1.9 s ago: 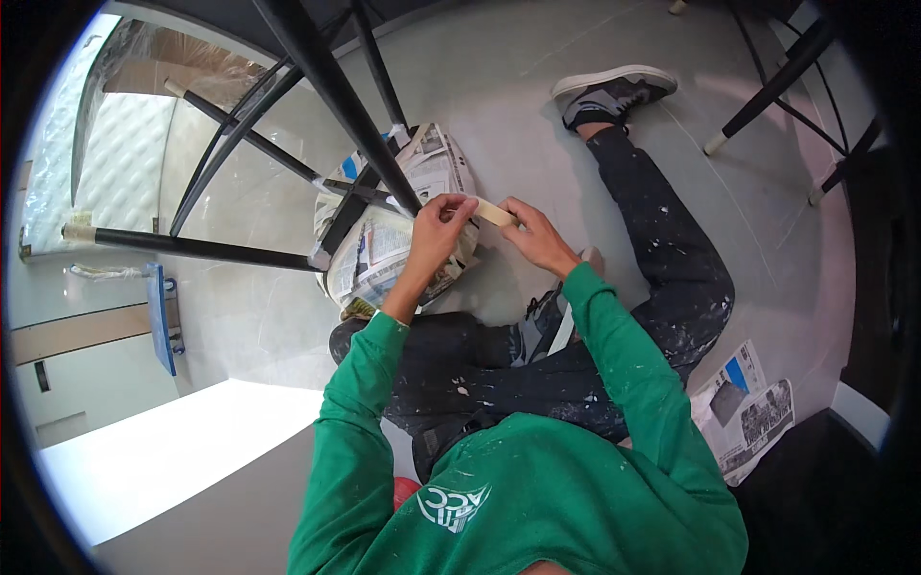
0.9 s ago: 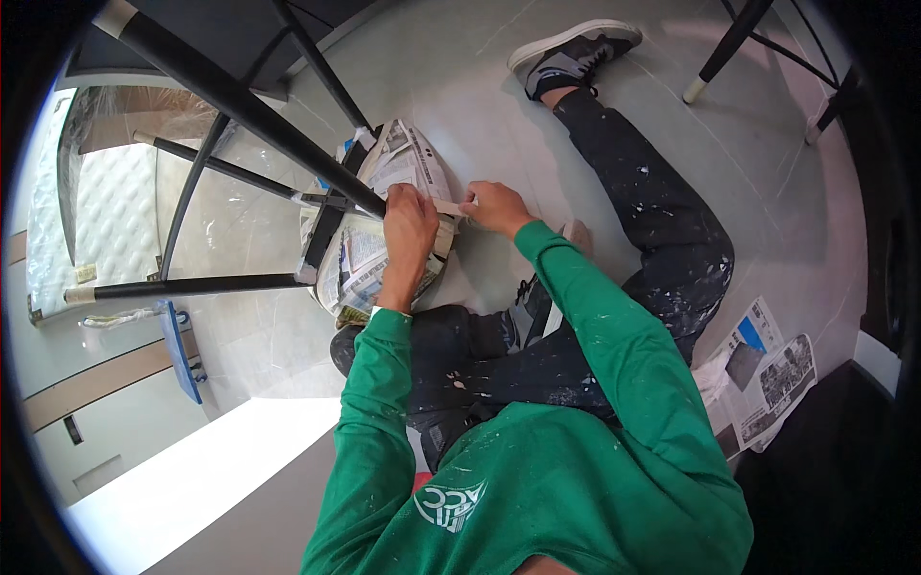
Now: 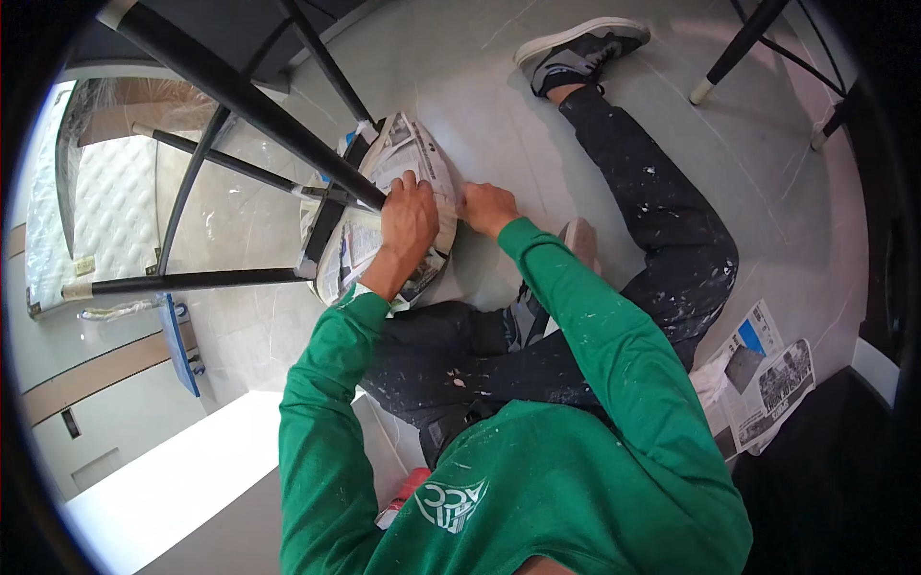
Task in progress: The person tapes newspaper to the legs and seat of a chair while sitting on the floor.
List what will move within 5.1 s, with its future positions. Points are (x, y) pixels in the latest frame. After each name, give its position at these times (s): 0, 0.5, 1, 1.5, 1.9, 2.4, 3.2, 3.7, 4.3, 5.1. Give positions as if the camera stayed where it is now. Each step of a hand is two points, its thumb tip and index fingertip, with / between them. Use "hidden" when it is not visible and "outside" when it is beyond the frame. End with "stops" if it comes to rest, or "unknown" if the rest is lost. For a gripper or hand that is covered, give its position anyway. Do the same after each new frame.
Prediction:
roll of beige masking tape: hidden hidden hidden hidden (514, 231) (523, 223) (523, 223) (521, 221) (465, 277) (473, 276)
left hand: (428, 204)/(420, 193) (452, 253)/(444, 200) (446, 247)/(452, 206) (450, 239)/(455, 204) (453, 238)/(458, 202) (447, 261)/(436, 202) (446, 257)/(432, 198) (435, 268)/(415, 229) (442, 280)/(439, 264) (420, 246)/(416, 242)
right hand: (458, 207)/(466, 202) (459, 207)/(466, 204) (459, 212)/(466, 212) (463, 207)/(470, 204) (482, 239)/(478, 232) (463, 208)/(463, 210) (466, 209)/(455, 213) (505, 250)/(505, 237) (478, 305)/(476, 287) (468, 278)/(470, 259)

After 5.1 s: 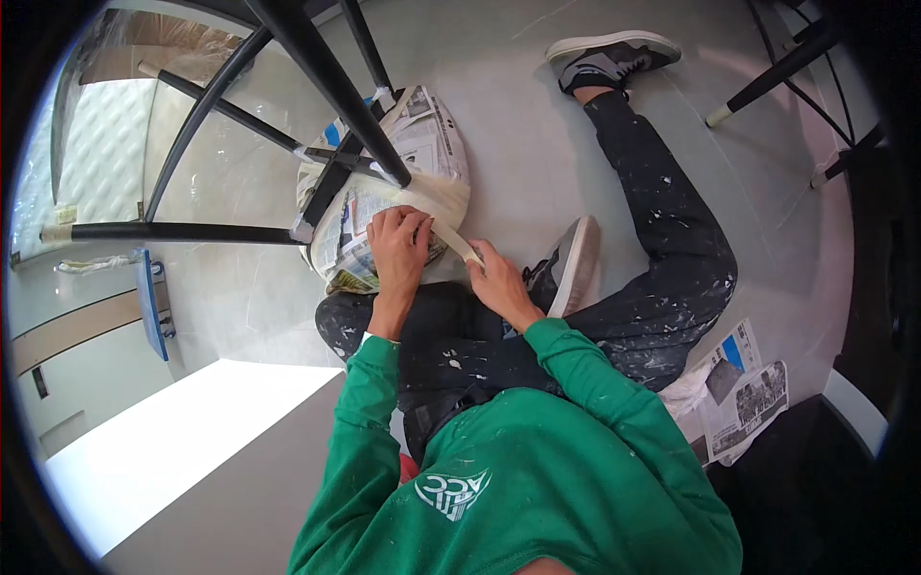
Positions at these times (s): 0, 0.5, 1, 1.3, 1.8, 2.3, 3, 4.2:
roll of beige masking tape: (473, 260) (474, 258) (469, 260) (472, 262) (475, 275) (501, 243) (532, 235) (532, 235)
left hand: (427, 222)/(424, 217) (427, 224)/(424, 215) (418, 223)/(410, 198) (438, 263)/(455, 230) (440, 261)/(456, 230) (437, 259)/(451, 228) (435, 262)/(431, 203) (420, 271)/(419, 214)
right hand: (470, 260)/(473, 242) (461, 244)/(465, 239) (453, 239)/(460, 240) (457, 237)/(463, 237) (460, 244)/(467, 244) (492, 231)/(492, 230) (452, 228)/(447, 231) (320, 158)/(346, 158)

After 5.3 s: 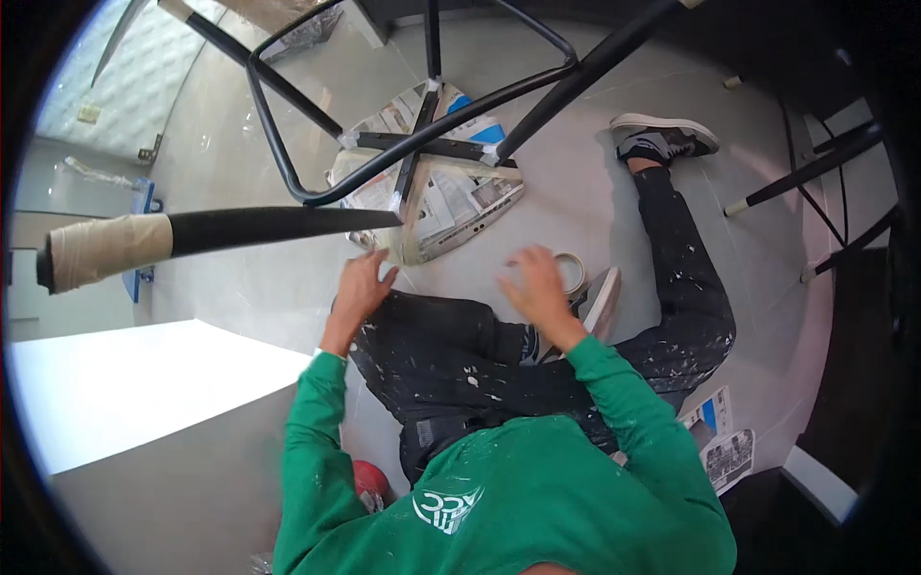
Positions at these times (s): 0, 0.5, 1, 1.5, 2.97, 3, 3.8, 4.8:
roll of beige masking tape: (566, 273) (521, 276) (512, 289) (522, 272) (521, 277) (521, 277) (521, 277) (514, 268)
left hand: (395, 270)/(390, 251) (505, 278)/(492, 254) (493, 283)/(491, 281) (485, 260)/(476, 259) (476, 201)/(472, 195) (479, 199)/(477, 192) (470, 211)/(471, 205) (486, 235)/(481, 209)
right hand: (497, 286)/(507, 261) (524, 292)/(532, 249) (507, 298)/(509, 262) (499, 278)/(498, 272) (482, 215)/(480, 224) (484, 214)/(482, 222) (475, 218)/(476, 227) (510, 295)/(513, 283)

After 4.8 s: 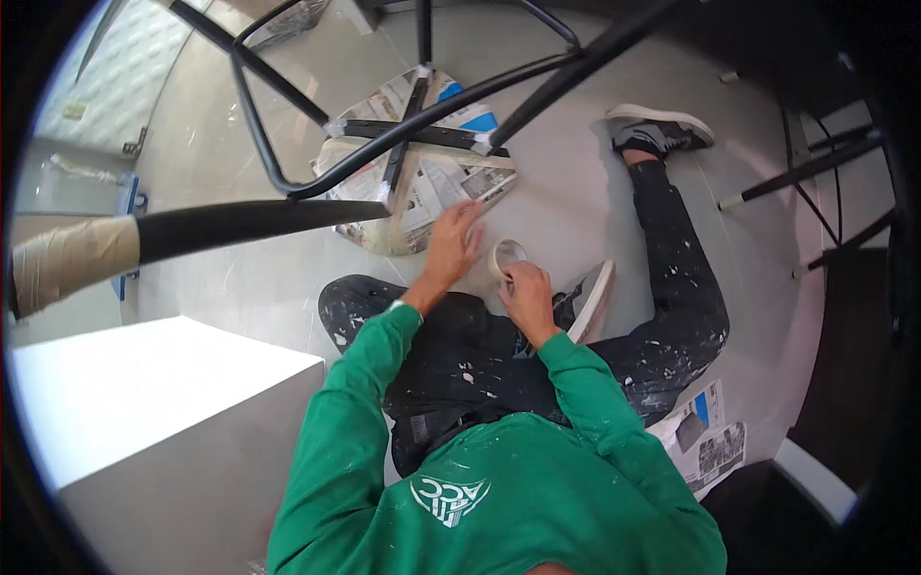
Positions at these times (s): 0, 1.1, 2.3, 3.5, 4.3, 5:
roll of beige masking tape: (508, 260) (499, 289) (522, 263) (514, 265) stops
left hand: (480, 225)/(475, 199) (487, 270)/(486, 269) (434, 243)/(435, 247) (436, 205)/(433, 209) (438, 212)/(437, 203) (462, 246)/(454, 194)
right hand: (504, 287)/(507, 275) (509, 292)/(507, 277) (492, 276)/(491, 247) (444, 216)/(441, 224) (440, 213)/(442, 223) (499, 288)/(506, 283)

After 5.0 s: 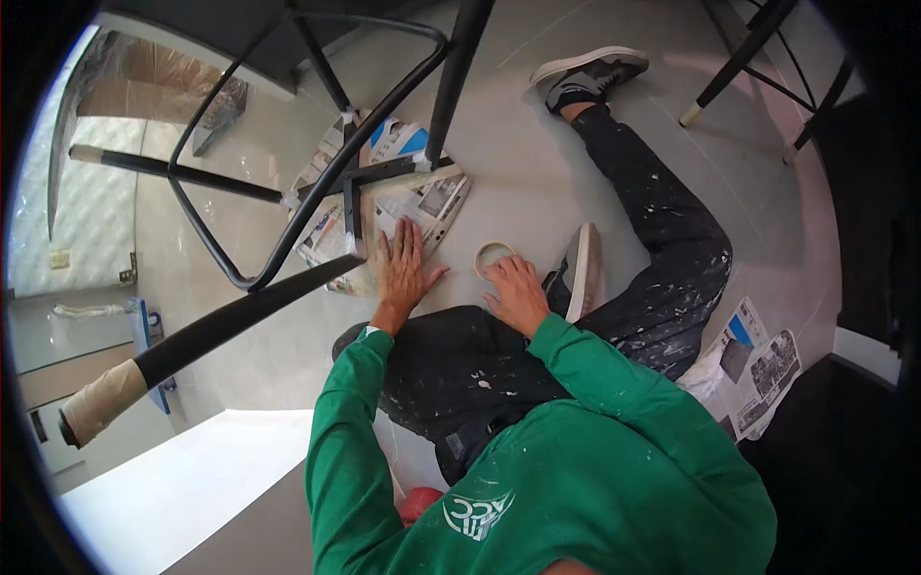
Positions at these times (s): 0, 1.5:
left hand: (442, 263)/(415, 220) (301, 256)/(254, 271)
right hand: (488, 290)/(493, 283) (349, 269)/(361, 246)

